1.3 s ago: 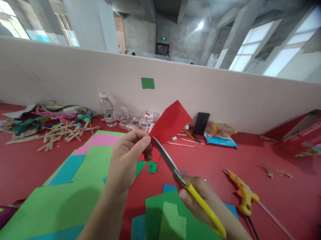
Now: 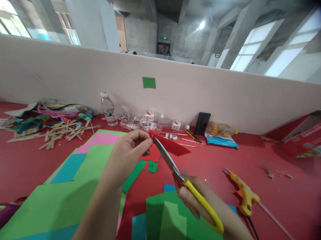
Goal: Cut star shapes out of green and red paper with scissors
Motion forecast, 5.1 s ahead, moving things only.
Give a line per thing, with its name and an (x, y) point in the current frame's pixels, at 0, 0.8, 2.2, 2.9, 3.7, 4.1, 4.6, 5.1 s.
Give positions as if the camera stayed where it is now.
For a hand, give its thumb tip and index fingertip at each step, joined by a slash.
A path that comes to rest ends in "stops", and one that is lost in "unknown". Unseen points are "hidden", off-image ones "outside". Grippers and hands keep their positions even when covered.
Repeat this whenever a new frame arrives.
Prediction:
piece of red paper: (172, 147) (173, 153) (163, 142) stops

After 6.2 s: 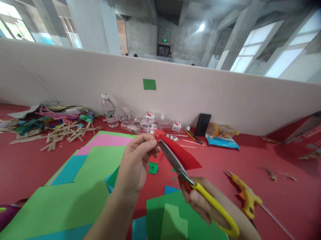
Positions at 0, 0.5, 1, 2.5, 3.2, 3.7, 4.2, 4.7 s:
yellow-handled scissors: (187, 178) (188, 177) (190, 178) (186, 178) (209, 148) (238, 146) (228, 145) (221, 147)
piece of red paper: (181, 154) (185, 144) (184, 146) (182, 144) (185, 150) (204, 145) (196, 149) (189, 156)
small red paper star: hidden hidden hidden hidden (171, 151) (174, 159) hidden hidden
left hand: (156, 141)/(155, 145) (164, 146)/(160, 151) (164, 147)/(161, 153) (161, 145)/(156, 152) (169, 153)/(166, 154) (175, 162)/(173, 165) (180, 155)/(173, 163) (182, 156)/(177, 147)
right hand: (189, 193)/(192, 203) (188, 193)/(195, 198) (192, 191)/(198, 199) (186, 191)/(193, 198) (194, 155)/(202, 169) (212, 149)/(223, 160) (206, 152)/(216, 162) (204, 158)/(215, 166)

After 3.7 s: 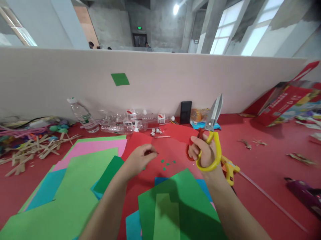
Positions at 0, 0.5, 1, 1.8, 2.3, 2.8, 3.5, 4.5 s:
yellow-handled scissors: (210, 128) (201, 129) (195, 132) (188, 143) (164, 166) (165, 163) (165, 164) (163, 167)
piece of red paper: (182, 134) (174, 140) (168, 147) (146, 133) (139, 129) (150, 133) (147, 130) (145, 135)
left hand: (158, 155)/(156, 159) (161, 148)/(157, 157) (159, 149)/(156, 141) (145, 137)/(141, 141) (130, 135)/(130, 140) (138, 139)/(139, 146) (138, 139)/(139, 148) (135, 142)/(135, 149)
right hand: (188, 136)/(200, 144) (183, 140)/(194, 147) (181, 146)/(192, 151) (174, 162)/(181, 165) (159, 178)/(172, 181) (161, 179)/(173, 182) (161, 178)/(169, 183) (159, 179)/(171, 186)

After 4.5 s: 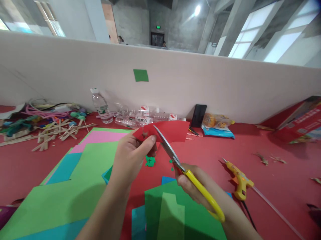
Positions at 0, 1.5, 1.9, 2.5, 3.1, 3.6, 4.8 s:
piece of red paper: (166, 131) (166, 134) (166, 134) (165, 133) (165, 121) (163, 121) (170, 124)
left hand: (155, 137)/(155, 143) (153, 137)/(152, 145) (153, 138)/(152, 145) (150, 136)/(150, 140) (157, 138)/(156, 145) (157, 138)/(157, 144) (156, 134)/(153, 134)

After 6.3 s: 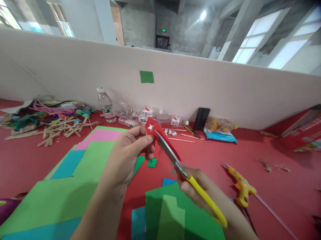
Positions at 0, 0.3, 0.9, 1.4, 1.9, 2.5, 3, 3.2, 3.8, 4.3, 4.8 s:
piece of red paper: (161, 134) (164, 133) (162, 132) (162, 131) (162, 132) (161, 132) (161, 132) (161, 131) (167, 136) (168, 136) (177, 140)
left hand: (155, 137)/(151, 141) (157, 136)/(153, 140) (156, 136)/(156, 142) (156, 136)/(156, 142) (157, 137)/(155, 143) (157, 137)/(153, 143) (157, 136)/(153, 143) (157, 136)/(153, 142) (154, 136)/(151, 142) (155, 136)/(150, 143) (160, 138)/(159, 146)
right hand: (179, 182)/(187, 190) (181, 181)/(187, 189) (181, 185)/(188, 191) (181, 185)/(186, 191) (181, 181)/(188, 190) (181, 181)/(189, 190) (180, 180)/(189, 188) (180, 179)/(190, 188) (185, 184)/(192, 191) (186, 190)/(189, 194) (190, 188)/(193, 192)

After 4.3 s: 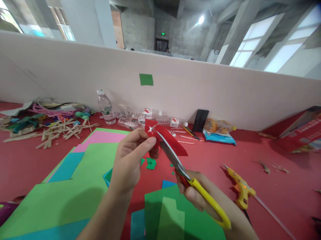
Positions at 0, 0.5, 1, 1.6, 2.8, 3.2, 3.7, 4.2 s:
yellow-handled scissors: (184, 173) (187, 174) (185, 172) (183, 171) (179, 171) (177, 172) (180, 173) (180, 172)
piece of red paper: (168, 138) (176, 142) (174, 138) (172, 136) (156, 131) (154, 131) (161, 134) (162, 135)
left hand: (154, 138)/(150, 145) (160, 140)/(159, 148) (160, 140)/(162, 143) (160, 140)/(161, 143) (151, 132)/(152, 138) (151, 133)/(150, 137) (154, 138)/(154, 143) (155, 138)/(155, 143)
right hand: (185, 192)/(189, 195) (189, 189)/(193, 194) (189, 184)/(188, 195) (183, 180)/(186, 194) (178, 182)/(186, 191) (175, 184)/(182, 192) (179, 187)/(185, 191) (179, 183)/(187, 191)

